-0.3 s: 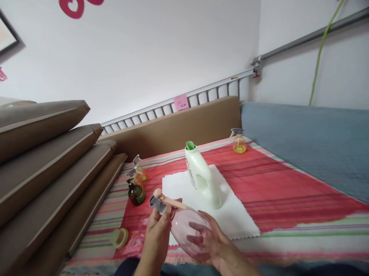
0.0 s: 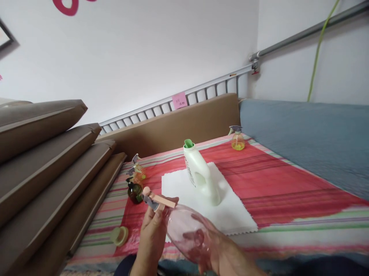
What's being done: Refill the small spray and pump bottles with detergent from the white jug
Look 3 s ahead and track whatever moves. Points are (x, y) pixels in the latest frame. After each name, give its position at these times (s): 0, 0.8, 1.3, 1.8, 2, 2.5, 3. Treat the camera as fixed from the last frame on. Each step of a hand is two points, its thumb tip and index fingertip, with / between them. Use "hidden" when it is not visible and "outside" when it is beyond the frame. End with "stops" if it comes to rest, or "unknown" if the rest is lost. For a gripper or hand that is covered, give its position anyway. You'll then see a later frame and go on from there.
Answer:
clear pink spray bottle body: (189, 232) (194, 223) (188, 236) (200, 227) (195, 212) (186, 206) (189, 209)
grey and pink trigger spray head: (152, 201) (154, 196) (159, 194) (99, 184) (140, 198) (174, 203) (179, 205)
left hand: (161, 207)/(166, 198) (162, 203)/(165, 194) (169, 203)/(164, 187) (124, 183)/(107, 173) (150, 197)/(147, 194) (182, 203)/(180, 193) (187, 209)/(185, 199)
right hand: (205, 226)/(192, 216) (205, 234)/(202, 204) (193, 267)/(191, 213) (202, 245)/(202, 210) (195, 225)/(200, 198) (188, 219)/(191, 195) (214, 187)/(215, 181)

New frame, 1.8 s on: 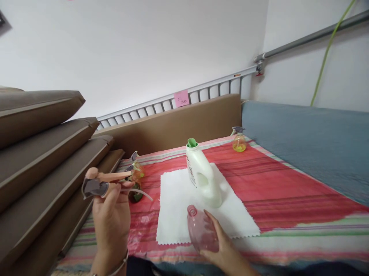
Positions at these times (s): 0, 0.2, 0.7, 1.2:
clear pink spray bottle body: (202, 230) (196, 214) (187, 208) (191, 211)
grey and pink trigger spray head: (98, 185) (142, 200) (175, 204) (181, 207)
left hand: (126, 184)/(106, 171) (151, 198)/(147, 194) (183, 204)/(181, 194) (188, 210)/(185, 199)
right hand: (204, 249)/(204, 212) (196, 227)/(201, 199) (188, 220)/(192, 196) (217, 189)/(217, 182)

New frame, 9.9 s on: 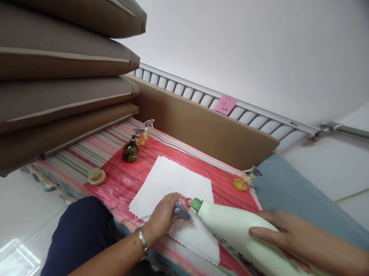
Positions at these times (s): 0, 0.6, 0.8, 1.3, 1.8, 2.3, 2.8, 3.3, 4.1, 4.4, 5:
clear pink spray bottle body: (182, 205) (181, 205) (179, 205) (176, 204) (176, 204) (176, 203) (176, 201) (175, 204) stops
grey and pink trigger spray head: (182, 212) (178, 208) (176, 208) (174, 207) (172, 209) (173, 206) (175, 206) (206, 204) (226, 193) (188, 191) (191, 190)
white detergent jug with green spout: hidden (244, 242) (233, 242) (230, 192) (215, 173) stops
left hand: (180, 216)/(181, 196) (178, 214)/(179, 194) (176, 212)/(177, 191) (173, 212)/(176, 192) stops

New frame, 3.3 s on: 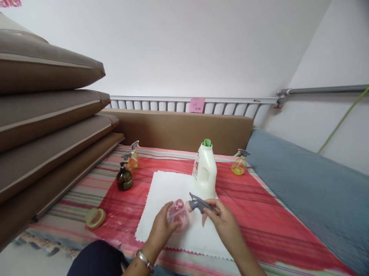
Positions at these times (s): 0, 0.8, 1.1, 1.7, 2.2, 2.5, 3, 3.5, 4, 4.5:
grey and pink trigger spray head: (199, 204) (205, 187) (179, 197) (183, 195) stops
left hand: (177, 221)/(173, 202) (177, 223)/(173, 203) (177, 224)/(174, 202) (177, 223)/(174, 203) (177, 224)/(173, 203) (177, 224)/(173, 203) (185, 207)/(180, 196) (185, 208)/(185, 200) (185, 210)/(184, 199) (187, 210)/(185, 197)
right hand: (204, 206)/(203, 204) (213, 187)/(211, 186) (189, 196)/(185, 196) (188, 195)/(187, 195) (189, 195)/(186, 196) (188, 198)/(186, 200) (190, 199)/(187, 199) stops

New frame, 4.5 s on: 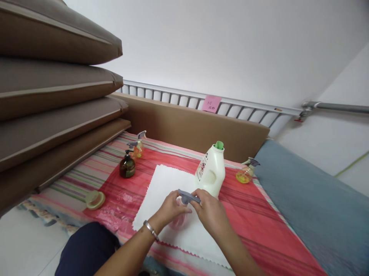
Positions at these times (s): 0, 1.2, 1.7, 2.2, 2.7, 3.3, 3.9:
clear pink spray bottle body: (179, 217) (177, 218) (178, 218) (179, 218) (178, 217) (183, 229) (234, 227)
grey and pink trigger spray head: (187, 197) (188, 197) (188, 197) (188, 197) (188, 195) (197, 211) (254, 208)
left hand: (190, 210)/(189, 197) (189, 209)/(190, 199) (188, 209)/(187, 192) (191, 209)/(189, 198) (189, 209)/(189, 201) (193, 224)/(199, 214) (170, 203)/(168, 192)
right hand: (195, 201)/(192, 200) (195, 200)/(192, 199) (195, 200)/(192, 199) (195, 200)/(193, 199) (194, 200)/(192, 200) (202, 219)/(190, 200) (253, 211)/(251, 210)

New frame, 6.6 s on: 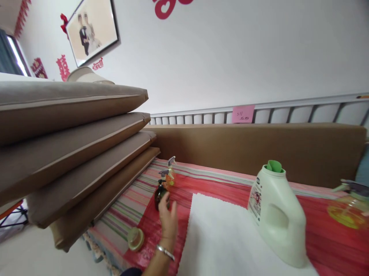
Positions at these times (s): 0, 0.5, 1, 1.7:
dark green pump bottle: (161, 196) (168, 193) (215, 244) (226, 262)
left hand: (174, 204)/(170, 196) (170, 184)/(167, 183) (216, 228)/(219, 220) (224, 238)/(227, 232)

